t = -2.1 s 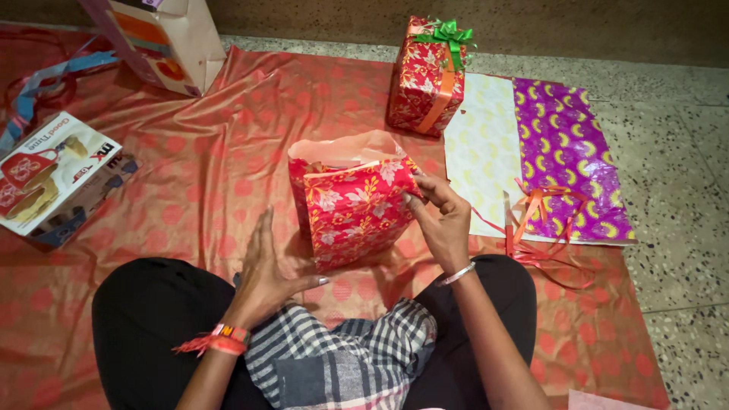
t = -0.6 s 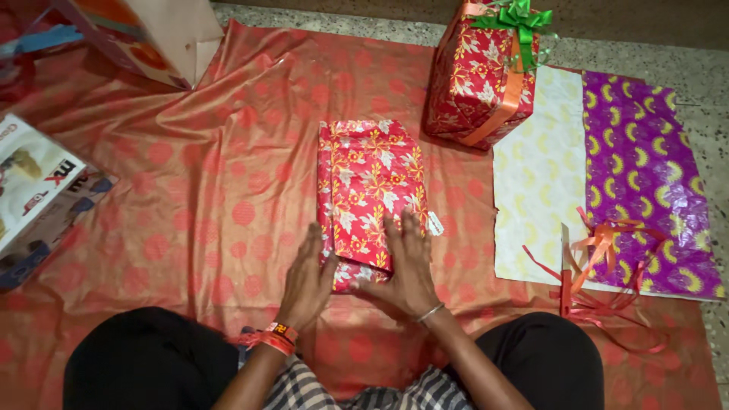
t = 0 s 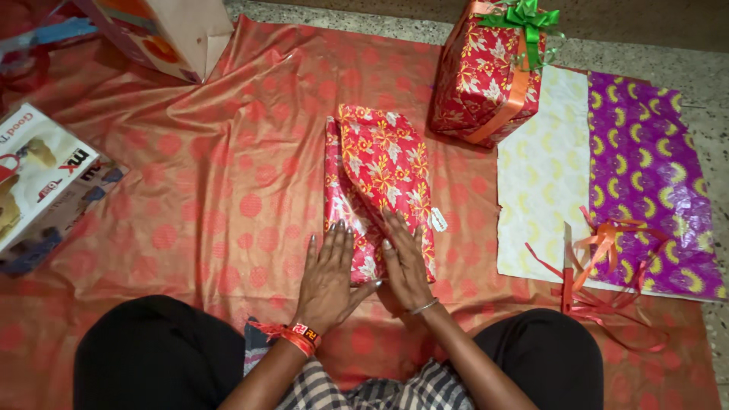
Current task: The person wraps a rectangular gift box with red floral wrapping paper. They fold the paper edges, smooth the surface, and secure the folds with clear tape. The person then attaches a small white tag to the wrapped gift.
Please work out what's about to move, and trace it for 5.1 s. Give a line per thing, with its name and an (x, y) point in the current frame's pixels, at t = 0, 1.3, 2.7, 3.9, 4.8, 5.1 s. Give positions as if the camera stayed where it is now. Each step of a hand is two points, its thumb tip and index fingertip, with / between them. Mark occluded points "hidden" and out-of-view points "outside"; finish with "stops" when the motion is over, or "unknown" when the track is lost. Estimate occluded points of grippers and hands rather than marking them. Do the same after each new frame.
left hand: (378, 280)/(347, 230) (351, 251)/(345, 224) (340, 203)/(326, 199) (332, 202)/(330, 199) (325, 266)/(314, 232) (324, 272)/(308, 243)
right hand: (386, 243)/(384, 216) (374, 247)/(368, 218) (360, 256)/(354, 223) (349, 252)/(343, 210) (347, 276)/(341, 235) (422, 297)/(405, 286)

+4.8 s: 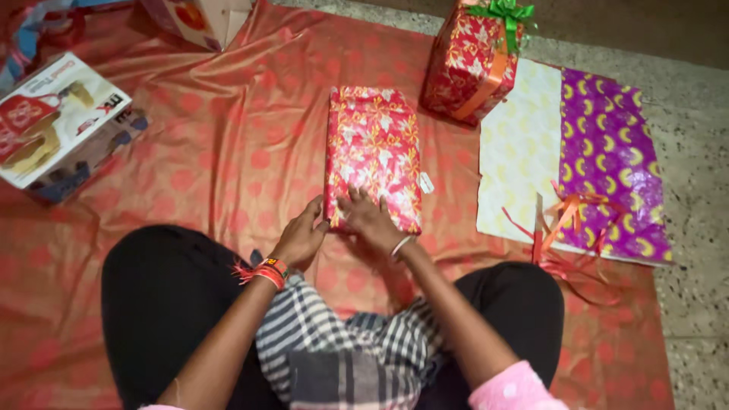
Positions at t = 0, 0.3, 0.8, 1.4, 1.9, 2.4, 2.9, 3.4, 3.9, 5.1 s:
flat gift box in red floral paper: (374, 159) (376, 163) (375, 165) (374, 158) (375, 158) (390, 149) (421, 194) (414, 229) (409, 224) (415, 229)
left hand: (328, 221)/(319, 193) (326, 230)/(312, 206) (326, 208)/(315, 202) (347, 197)/(326, 202) (345, 195)/(329, 197) (351, 202)/(348, 189) (350, 239)/(352, 209) (362, 251)/(336, 194) (361, 266)/(325, 228) (365, 270)/(371, 249)
right hand: (346, 234)/(343, 198) (412, 250)/(398, 243) (393, 257)/(398, 232) (360, 256)/(370, 211) (358, 255)/(373, 210) (391, 227)/(418, 195) (469, 208)/(484, 182) (451, 238)/(464, 215) (445, 240)/(455, 219) (444, 235)/(452, 206)

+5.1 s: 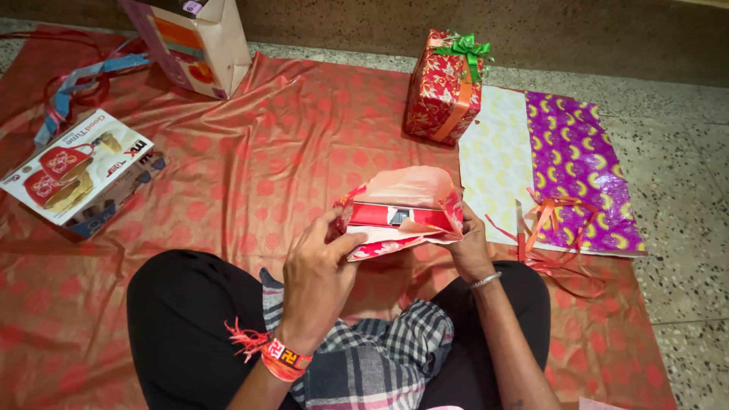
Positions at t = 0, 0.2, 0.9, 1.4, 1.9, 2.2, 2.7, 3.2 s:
left hand: (358, 252)/(361, 233) (371, 255)/(377, 222) (359, 276)/(325, 196) (377, 280)/(355, 208) (359, 267)/(389, 209) (367, 245)/(389, 232) (371, 249)/(388, 230) (369, 281)/(387, 248)
right hand: (429, 230)/(433, 203) (430, 226)/(433, 200) (430, 229)/(434, 202) (436, 226)/(438, 203) (437, 222)/(437, 203) (436, 227)/(440, 202) (440, 219)/(439, 197) (438, 220)/(439, 196)

